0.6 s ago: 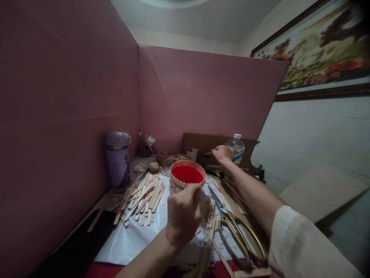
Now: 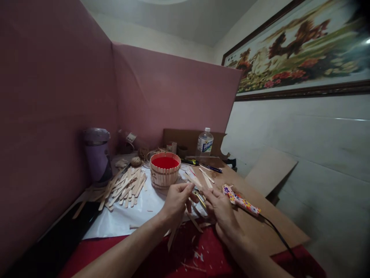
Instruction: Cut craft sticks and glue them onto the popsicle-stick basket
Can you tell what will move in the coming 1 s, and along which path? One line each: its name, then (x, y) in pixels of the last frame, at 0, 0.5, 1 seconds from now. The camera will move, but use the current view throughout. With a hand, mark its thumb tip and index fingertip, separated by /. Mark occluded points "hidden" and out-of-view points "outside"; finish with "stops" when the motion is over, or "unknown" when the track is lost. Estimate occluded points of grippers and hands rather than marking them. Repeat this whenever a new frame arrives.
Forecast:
short wooden craft stick piece: (193, 186) (191, 182) (181, 183)
left hand: (195, 182)/(197, 195) (197, 188)/(195, 193) (184, 189)/(181, 193)
right hand: (202, 186)/(202, 196) (204, 201)/(202, 196) (200, 194)/(203, 197)

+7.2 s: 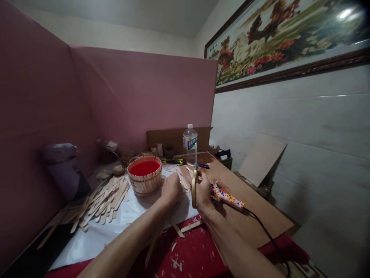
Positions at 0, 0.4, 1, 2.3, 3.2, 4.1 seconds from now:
gold-handled scissors: (195, 173) (187, 177) (188, 177) (188, 178) stops
short wooden craft stick piece: hidden (175, 183) (175, 184) (172, 192) (172, 192) (175, 193)
left hand: (178, 182)/(180, 182) (175, 181)/(173, 180) (178, 186)/(173, 182) (171, 186)/(170, 196) (173, 190)/(171, 197) (174, 196)/(177, 199)
right hand: (189, 176)/(192, 172) (177, 182)/(182, 175) (177, 182)/(184, 171) (178, 184)/(182, 177) (177, 186)/(183, 178) (175, 189)/(183, 179)

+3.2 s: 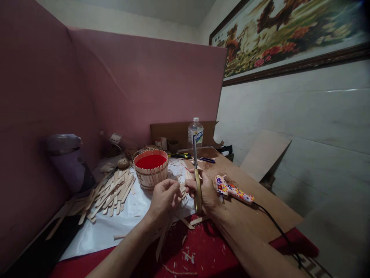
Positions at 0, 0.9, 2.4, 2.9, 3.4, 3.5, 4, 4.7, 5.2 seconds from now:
gold-handled scissors: (197, 173) (196, 175) (195, 171) (195, 172) (196, 172) (196, 172) (196, 172) (195, 173) (190, 176)
short wooden craft stick piece: (181, 185) (183, 187) (163, 164) (151, 165) (147, 162) (147, 161) (146, 167) (150, 165) (148, 167)
left hand: (183, 183)/(180, 191) (183, 189)/(185, 192) (165, 170)/(163, 163) (149, 164)/(150, 166) unknown

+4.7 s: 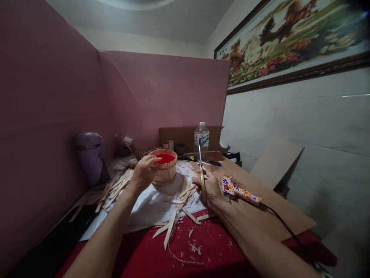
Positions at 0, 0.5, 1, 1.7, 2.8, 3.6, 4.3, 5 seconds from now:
gold-handled scissors: (202, 171) (197, 173) (190, 171) (189, 172) (191, 169) (190, 168) (194, 169) (193, 188)
short wooden craft stick piece: (160, 161) (158, 164) (152, 155) (153, 162) (185, 181) (185, 180) (185, 177) (178, 167)
left hand: (157, 164)/(161, 161) (155, 167)/(160, 164) (152, 157)/(153, 155) (154, 161)/(154, 166) (185, 181)/(184, 185) (188, 182)/(185, 186) (187, 176)/(184, 184) (180, 166)/(178, 176)
right hand: (192, 177)/(198, 171) (188, 179)/(194, 173) (181, 177)/(188, 172) (181, 179)/(186, 173) (184, 178)/(188, 168) (185, 178)/(190, 167) (188, 168)/(189, 169) (192, 185)/(187, 199)

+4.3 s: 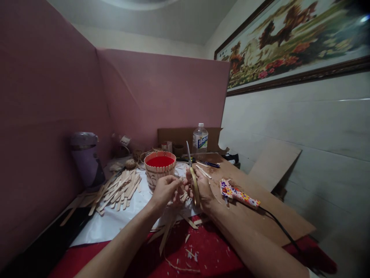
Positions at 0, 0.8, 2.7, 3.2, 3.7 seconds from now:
gold-handled scissors: (192, 171) (191, 192) (190, 199) (190, 200) (190, 202)
short wooden craft stick piece: (183, 180) (175, 170) (175, 170) (177, 171) (180, 172)
left hand: (185, 179)/(182, 187) (178, 169)/(176, 179) (178, 172)/(176, 180) (180, 172)/(177, 180) (183, 174)/(180, 184)
right hand: (186, 171)/(187, 171) (190, 189)/(184, 203) (187, 201)/(183, 209) unknown

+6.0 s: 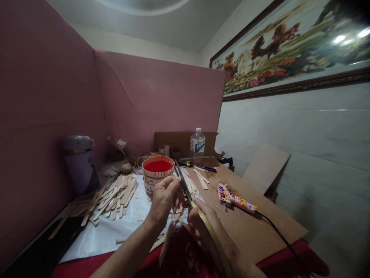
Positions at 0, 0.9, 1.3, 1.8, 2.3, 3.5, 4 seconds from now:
gold-handled scissors: (193, 205) (193, 206) (195, 202) (208, 177) (205, 177) (194, 205) hidden
short wooden craft stick piece: (179, 178) (181, 179) (182, 183) (192, 187) (192, 190) (178, 176) (179, 178)
left hand: (180, 178)/(179, 190) (182, 179)/(181, 192) (182, 179)/(182, 190) (194, 192)/(193, 195) (198, 191)/(191, 197) (180, 176)/(178, 186) (179, 177)/(178, 187)
right hand: (190, 208)/(186, 215) (183, 215)/(180, 208) (183, 207)/(184, 202) (195, 184)/(198, 175) (194, 184)/(197, 175) (193, 207)/(189, 224) unknown

